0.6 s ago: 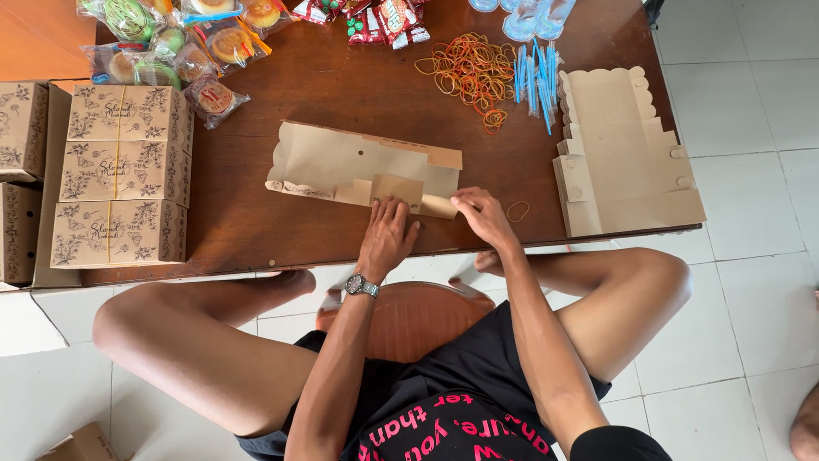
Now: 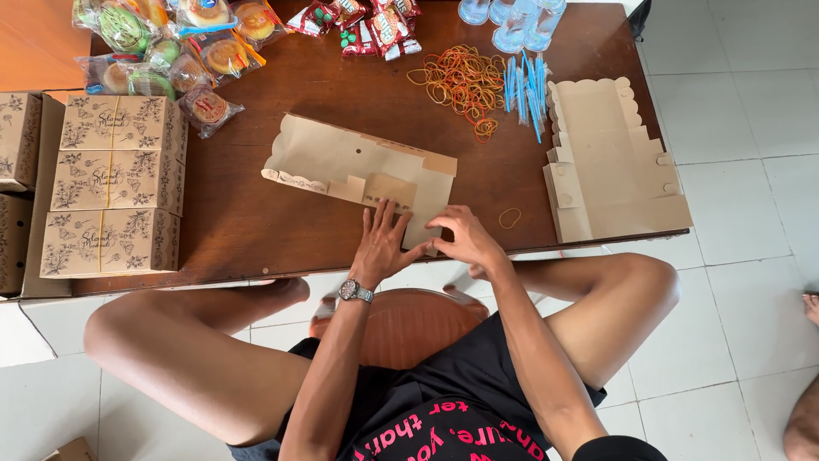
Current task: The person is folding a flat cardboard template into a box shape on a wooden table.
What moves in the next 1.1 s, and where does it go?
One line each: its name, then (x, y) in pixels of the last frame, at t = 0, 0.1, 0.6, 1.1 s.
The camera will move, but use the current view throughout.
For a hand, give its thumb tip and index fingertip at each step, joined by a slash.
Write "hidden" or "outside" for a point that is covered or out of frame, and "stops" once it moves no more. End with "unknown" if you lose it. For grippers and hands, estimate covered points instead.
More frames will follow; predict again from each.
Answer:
left hand: (433, 246)/(410, 215) (431, 262)/(414, 216) (416, 259)/(413, 230) (411, 263)/(406, 219)
right hand: (431, 242)/(428, 230) (437, 230)/(430, 222) (449, 202)/(448, 183) (464, 195)/(471, 184)

